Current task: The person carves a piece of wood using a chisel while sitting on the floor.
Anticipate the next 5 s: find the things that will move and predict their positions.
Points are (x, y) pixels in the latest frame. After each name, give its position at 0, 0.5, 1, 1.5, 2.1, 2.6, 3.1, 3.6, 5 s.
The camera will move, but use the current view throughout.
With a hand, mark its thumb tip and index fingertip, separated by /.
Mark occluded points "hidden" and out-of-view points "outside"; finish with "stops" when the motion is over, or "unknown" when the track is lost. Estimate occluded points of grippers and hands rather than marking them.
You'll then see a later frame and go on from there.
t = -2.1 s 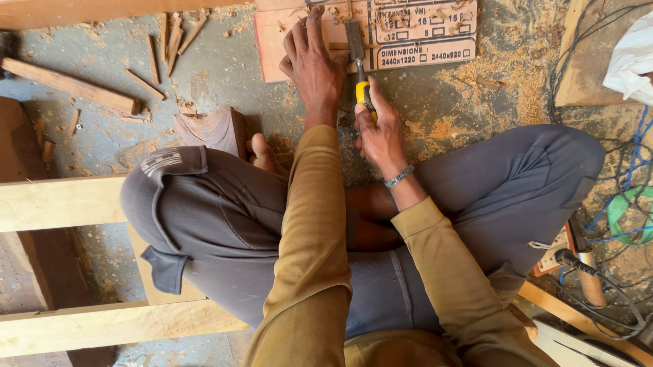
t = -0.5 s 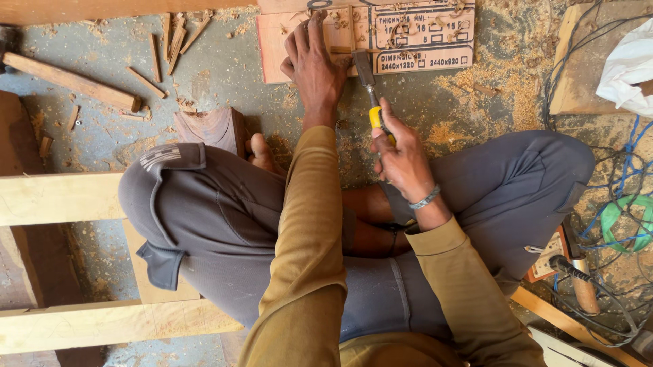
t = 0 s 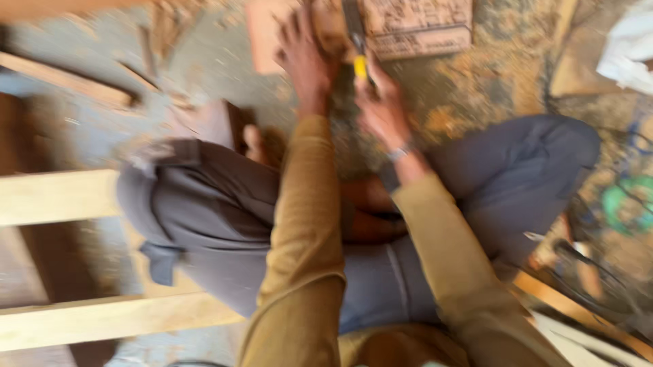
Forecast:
chisel with yellow and black handle: (360, 66) (367, 95) (363, 89) (359, 73) (381, 61) (387, 74) (362, 76) (361, 70) (410, 46)
left hand: (349, 45)/outside (336, 50)/(309, 1) (334, 49)/(308, 0) (344, 45)/outside (344, 46)/(328, 10) (343, 36)/(330, 43) (343, 45)/(314, 18) (346, 46)/(313, 13) (346, 43)/(316, 9)
right hand: (360, 88)/(371, 50) (366, 113)/(371, 77) (362, 104)/(369, 69) (360, 88)/(366, 51) (384, 67)/(389, 40) (386, 90)/(397, 54) (362, 96)/(367, 56) (362, 87)/(364, 50) (415, 57)/(415, 33)

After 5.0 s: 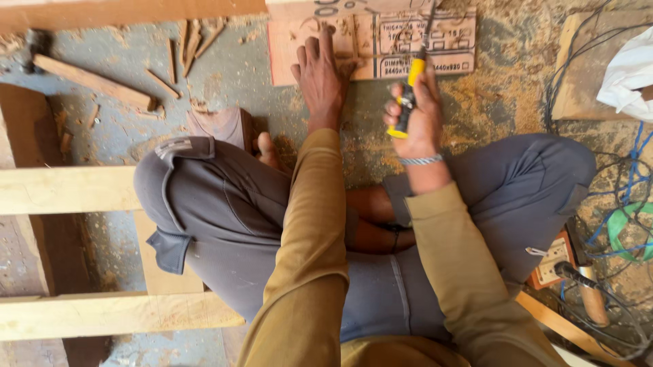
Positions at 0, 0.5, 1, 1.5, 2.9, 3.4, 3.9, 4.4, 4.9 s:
chisel with yellow and black handle: (417, 67) (408, 86) (397, 88) (365, 91) (361, 84) (376, 79) (414, 79) (408, 78) (391, 84)
thin wooden stick: (354, 36) (347, 33) (344, 33) (346, 26) hidden (348, 38) (342, 33) stops
left hand: (357, 63)/(330, 31) (349, 52)/(336, 45) (347, 52)/(339, 51) (349, 64)/(323, 48) (347, 64)/(320, 45) (353, 62)/(319, 44) (346, 51)/(338, 43) (340, 49)/(328, 56) (350, 56)/(328, 64)
right hand: (421, 77)/(422, 56) (405, 97)/(418, 68) (391, 103)/(406, 68) (363, 109)/(371, 73) (359, 97)/(368, 65) (381, 84)/(381, 65) (414, 89)/(426, 62) (408, 87)/(420, 61) (388, 96)/(401, 63)

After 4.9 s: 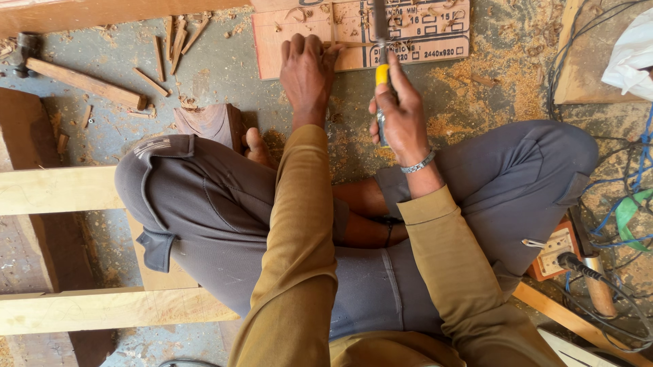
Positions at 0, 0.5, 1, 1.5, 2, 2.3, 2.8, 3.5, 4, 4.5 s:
chisel with yellow and black handle: (383, 73) (356, 93) (351, 88) (349, 69) (376, 82) (375, 82) (360, 91) (352, 84) (346, 67) (417, 80)
left hand: (342, 45)/(321, 54) (338, 56)/(315, 47) (335, 56)/(316, 45) (337, 55)/(314, 37) (337, 38)/(331, 36) (342, 45)/(330, 49) (343, 55)/(312, 34) (342, 57)/(305, 22) (345, 54)/(311, 27) (324, 22)/(321, 21)
right hand: (380, 85)/(392, 50) (353, 105)/(360, 65) (350, 102)/(356, 61) (348, 84)/(360, 49) (373, 94)/(384, 62) (371, 94)/(382, 62) (358, 104)/(366, 64) (349, 89)/(358, 51) (348, 78)/(354, 47) (418, 90)/(428, 57)

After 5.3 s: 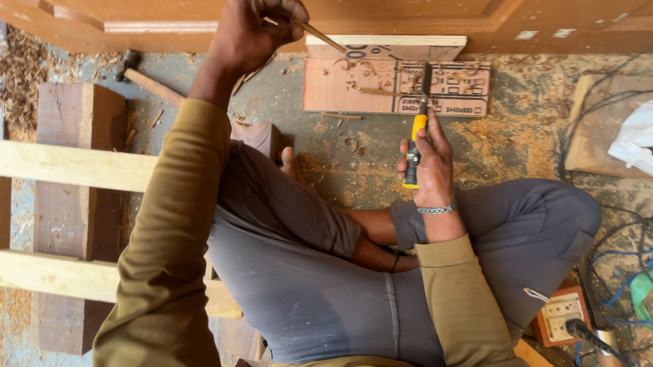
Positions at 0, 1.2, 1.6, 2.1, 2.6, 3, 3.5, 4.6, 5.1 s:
chisel with yellow and black handle: (420, 123) (423, 122) (427, 122) (420, 127) (397, 128) (394, 128) (391, 125) (443, 116) (440, 112)
thin wooden stick: (318, 36) (336, 55) (373, 73) (381, 77) (381, 71) (384, 70) hidden (372, 64) (306, 68)
left hand: (302, 32)/(303, 19) (324, 49)/(324, 45) (369, 81)/(371, 81) (383, 98)/(364, 85) (382, 105)/(356, 75) (382, 107)/(357, 75) (383, 106)/(356, 75) (355, 55)/(359, 58) unknown
right hand: (421, 130)/(430, 106) (422, 133)/(433, 107) (426, 133)/(439, 108) (414, 138)/(429, 109) (392, 141)/(402, 109) (393, 141)/(403, 105) (388, 136)/(401, 106) (438, 123)/(456, 99) (438, 119)/(450, 94)

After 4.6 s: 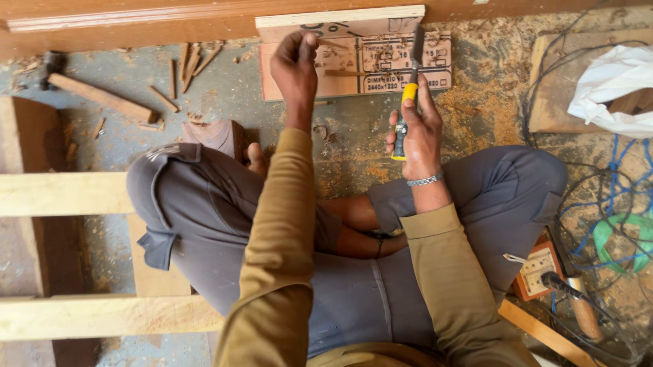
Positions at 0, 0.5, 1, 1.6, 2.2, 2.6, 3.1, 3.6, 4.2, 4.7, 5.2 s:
chisel with yellow and black handle: (410, 92) (406, 88) (416, 84) (409, 88) (408, 86) (408, 85) (401, 88) (397, 89) (390, 92) stops
thin wooden stick: (331, 44) (261, 54) (195, 63) stops
thin flat wooden stick: (320, 103) (320, 103) (320, 103) (315, 115) (309, 126) (327, 88) (329, 59) (330, 61) (328, 67) hidden hidden
right hand: (406, 100)/(421, 73) (405, 95)/(414, 68) (415, 95)/(425, 67) (408, 97)/(419, 69) (407, 95)/(417, 65) (407, 94)/(418, 63) (400, 97)/(410, 68) (396, 98)/(407, 70) (388, 103)/(400, 72) stops

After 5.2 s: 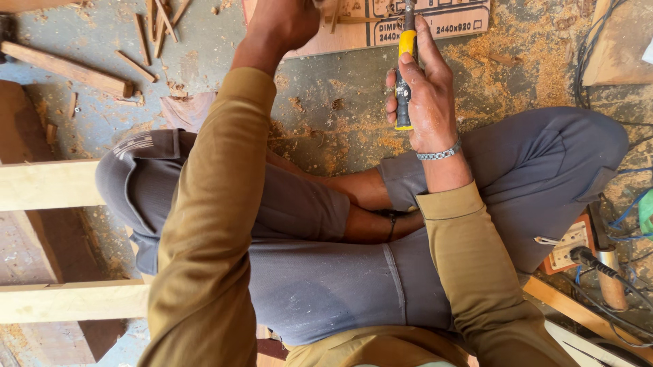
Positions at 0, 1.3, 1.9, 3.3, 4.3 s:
chisel with yellow and black handle: (407, 42) (372, 100) (367, 94) (362, 56) (368, 73)
thin flat wooden stick: hidden (355, 8) (355, 6) hidden outside
right hand: (405, 56)/(420, 13) (368, 119)/(378, 75) (363, 107)/(374, 64) (358, 74)/(370, 28) (365, 83)/(375, 38)

